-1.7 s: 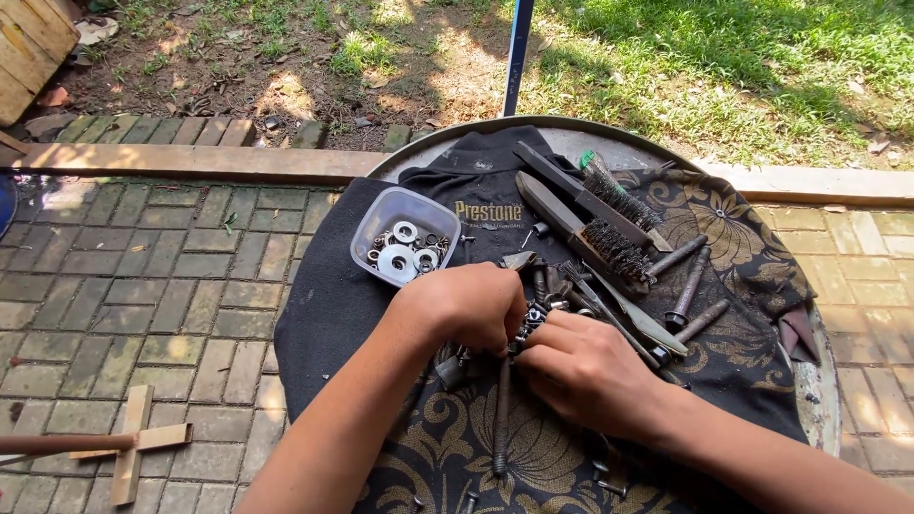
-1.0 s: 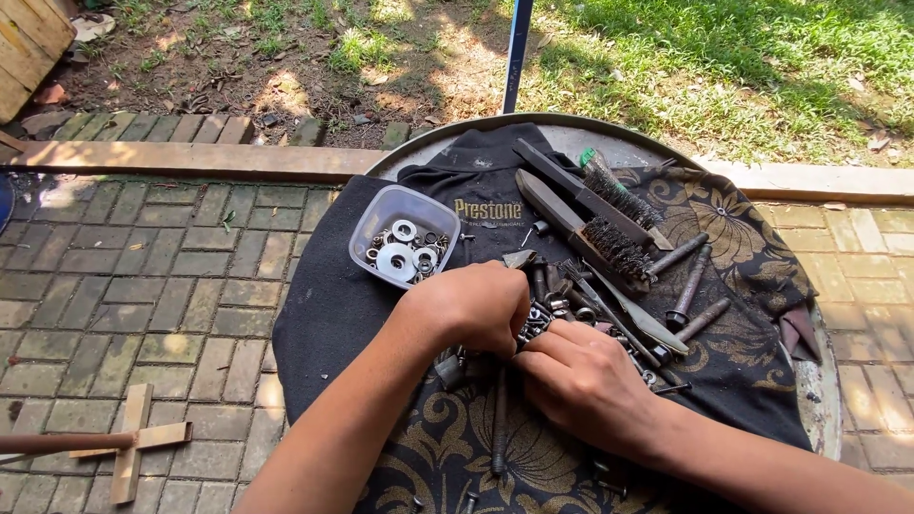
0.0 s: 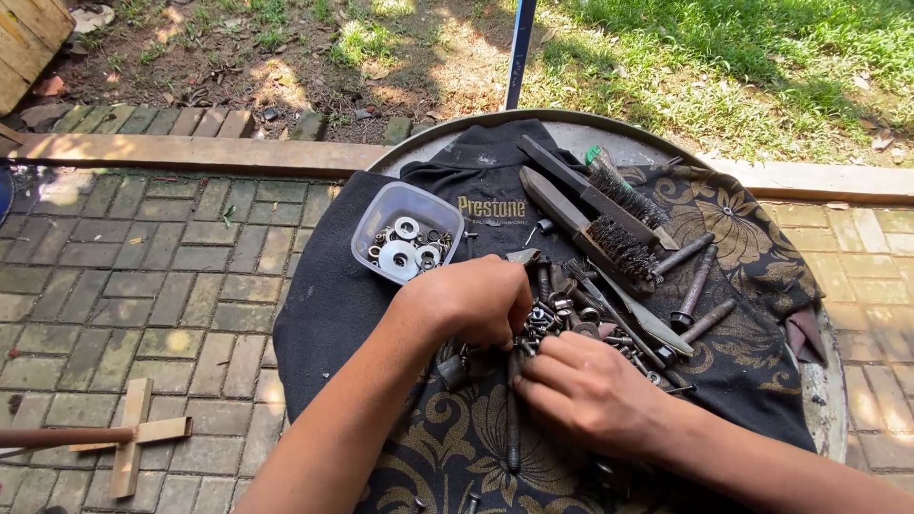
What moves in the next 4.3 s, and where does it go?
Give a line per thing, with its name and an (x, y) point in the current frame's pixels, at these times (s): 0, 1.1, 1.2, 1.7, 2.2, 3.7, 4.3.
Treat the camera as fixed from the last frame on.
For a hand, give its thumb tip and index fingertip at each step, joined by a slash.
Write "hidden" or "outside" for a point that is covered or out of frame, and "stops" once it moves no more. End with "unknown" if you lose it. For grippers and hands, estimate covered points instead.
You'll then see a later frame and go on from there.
right hand: (521, 389)/(521, 379) (516, 400)/(518, 391) (528, 387)/(521, 377) (524, 378)/(523, 372) (526, 378)/(520, 371) (544, 359)/(532, 355) (524, 374)/(526, 373)

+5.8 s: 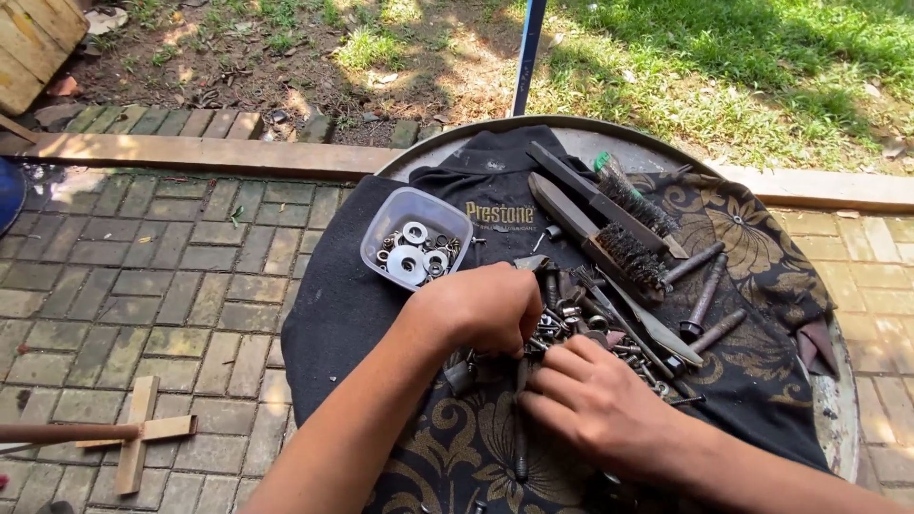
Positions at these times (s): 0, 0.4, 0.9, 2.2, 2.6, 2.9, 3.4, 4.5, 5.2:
right hand: (528, 401)/(533, 401) (532, 385)/(531, 383) (531, 417)/(528, 413) (534, 421)/(533, 409) (528, 422)/(536, 414) (528, 424)/(537, 418) (533, 391)/(542, 386) (531, 388)/(545, 390) (530, 405)/(541, 404)

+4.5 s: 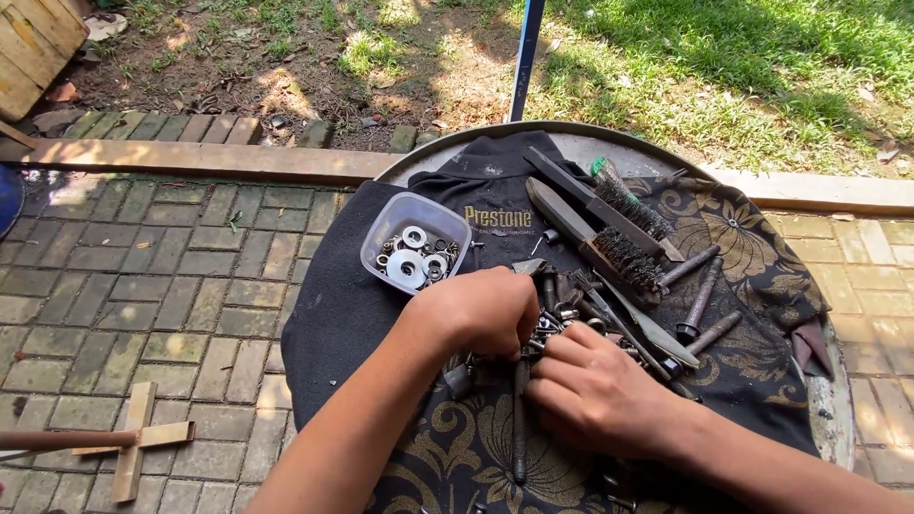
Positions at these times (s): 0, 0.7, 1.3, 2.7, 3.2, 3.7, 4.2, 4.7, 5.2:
right hand: (530, 391)/(544, 393) (528, 408)/(539, 407) (523, 418)/(526, 412) (527, 419)/(522, 412) (535, 392)/(532, 391) (528, 414)/(526, 408) (534, 407)/(534, 405) (535, 389)/(541, 391) (528, 408)/(538, 409)

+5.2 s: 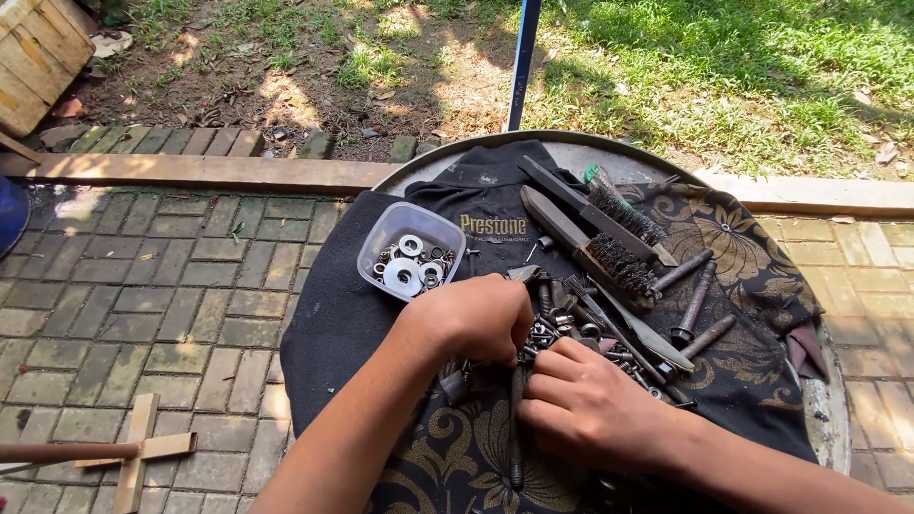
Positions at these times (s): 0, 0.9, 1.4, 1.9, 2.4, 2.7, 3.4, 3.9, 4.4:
right hand: (522, 412)/(532, 414) (527, 398)/(530, 394) (516, 431)/(518, 425) (526, 399)/(531, 395) (517, 438)/(514, 433) (515, 438)/(515, 436) (523, 413)/(522, 408) (515, 441)/(518, 436) (515, 425)/(535, 425)

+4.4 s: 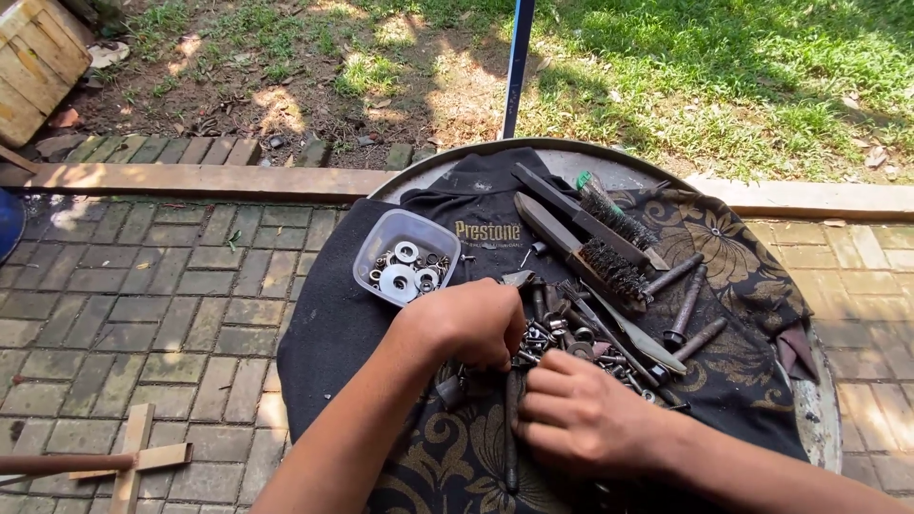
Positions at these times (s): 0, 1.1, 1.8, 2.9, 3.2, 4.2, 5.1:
right hand: (510, 429)/(530, 429) (540, 378)/(552, 381) (516, 414)/(516, 409) (510, 434)/(517, 433) (511, 433)/(523, 431) (531, 384)/(535, 387) (521, 420)/(511, 417)

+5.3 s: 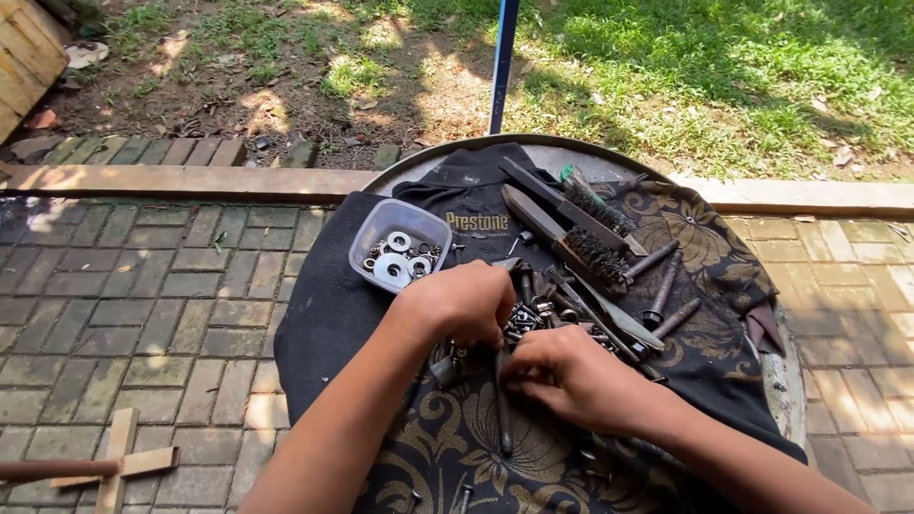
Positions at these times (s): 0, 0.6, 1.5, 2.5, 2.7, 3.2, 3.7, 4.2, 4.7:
right hand: (512, 390)/(505, 386) (503, 389)/(508, 385) (517, 371)/(507, 364) (505, 389)/(508, 390) (512, 375)/(511, 376) (514, 363)/(516, 364) (514, 367)/(510, 367) (506, 387)/(507, 382) (506, 390)/(507, 386)

